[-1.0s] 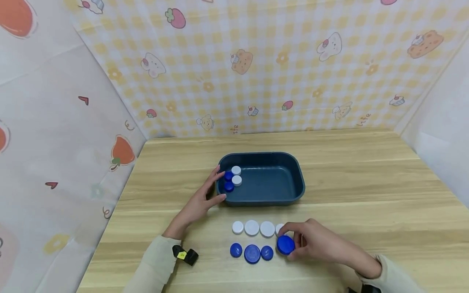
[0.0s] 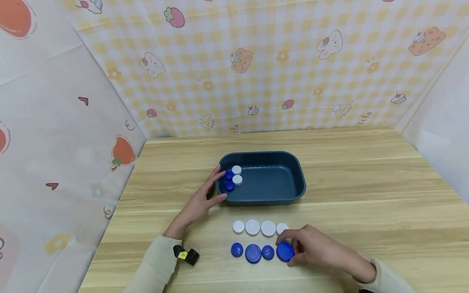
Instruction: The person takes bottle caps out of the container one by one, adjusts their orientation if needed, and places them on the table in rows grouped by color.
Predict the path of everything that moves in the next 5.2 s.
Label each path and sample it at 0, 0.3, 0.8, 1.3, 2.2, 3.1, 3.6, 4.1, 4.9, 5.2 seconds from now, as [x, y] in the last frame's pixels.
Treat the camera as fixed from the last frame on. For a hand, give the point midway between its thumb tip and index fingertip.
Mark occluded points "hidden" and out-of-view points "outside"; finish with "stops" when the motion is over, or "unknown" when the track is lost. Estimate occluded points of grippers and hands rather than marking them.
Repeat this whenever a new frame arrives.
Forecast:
white bottle cap: [237, 179] [237, 179] [237, 179] [237, 179] [237, 179] [238, 180] [239, 184] [247, 180] [282, 198] [291, 210]
right hand: [280, 257] [279, 258] [279, 247] [267, 202] [236, 180] [234, 182] [235, 186] [243, 181] [279, 200] [288, 213]

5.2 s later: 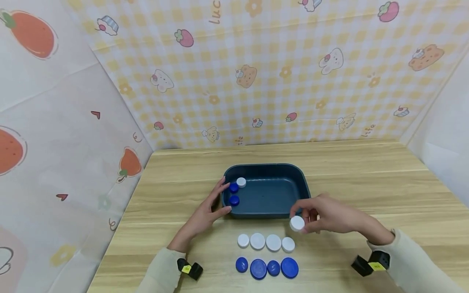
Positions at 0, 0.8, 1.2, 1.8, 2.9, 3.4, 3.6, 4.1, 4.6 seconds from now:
white bottle cap: [297, 223] [302, 241] stops
right hand: [294, 226] [298, 244] [298, 246] [297, 247] [275, 204] [254, 190] [249, 187] [237, 193] [230, 204]

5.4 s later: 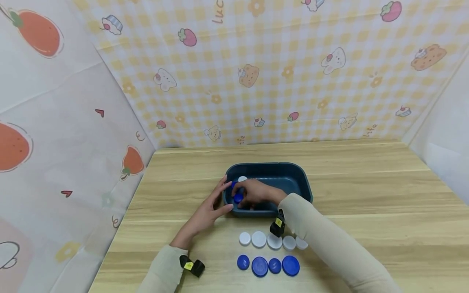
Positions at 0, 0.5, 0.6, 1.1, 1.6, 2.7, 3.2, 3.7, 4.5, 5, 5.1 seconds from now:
small blue bottle cap: [238, 197] [239, 198] [241, 198] [264, 199] [292, 229] [308, 263] stops
right hand: [233, 202] [234, 201] [236, 201] [258, 204] [286, 235] [303, 271] [302, 272] [301, 271] [302, 266] [306, 231] [304, 227]

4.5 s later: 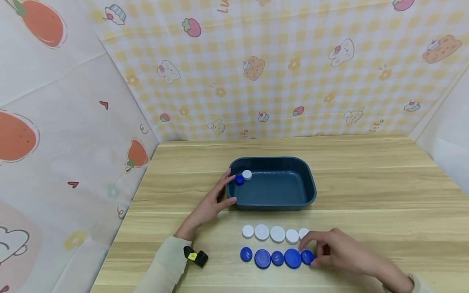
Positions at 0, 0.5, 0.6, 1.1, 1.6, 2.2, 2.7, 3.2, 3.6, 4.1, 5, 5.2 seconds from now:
white bottle cap: [247, 174] [247, 174] [247, 174] [247, 174] [247, 174] [247, 174] [247, 174] [248, 176] [248, 177] [252, 175] [301, 203] [310, 213]
right hand: [304, 258] [309, 225] [307, 220] [289, 199] [268, 180] [251, 175] [242, 175] [244, 178] [244, 179] [248, 178] [298, 207] [307, 217]

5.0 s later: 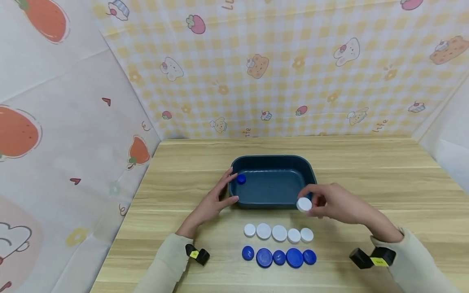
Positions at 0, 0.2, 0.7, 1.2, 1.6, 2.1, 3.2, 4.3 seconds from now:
white bottle cap: [304, 204] [313, 214] [319, 227] [321, 232] [320, 234] stops
right hand: [300, 208] [309, 218] [315, 231] [318, 236] [316, 238] [316, 238] [278, 183] [238, 178]

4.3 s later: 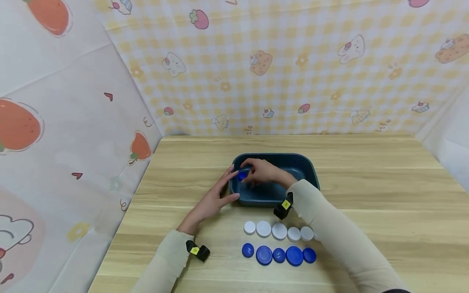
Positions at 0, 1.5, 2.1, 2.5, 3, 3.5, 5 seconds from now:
small blue bottle cap: [243, 175] [243, 176] [243, 176] [246, 175] [265, 176] [289, 184] [327, 251]
right hand: [239, 175] [239, 178] [239, 177] [243, 177] [261, 177] [287, 187] [323, 254]

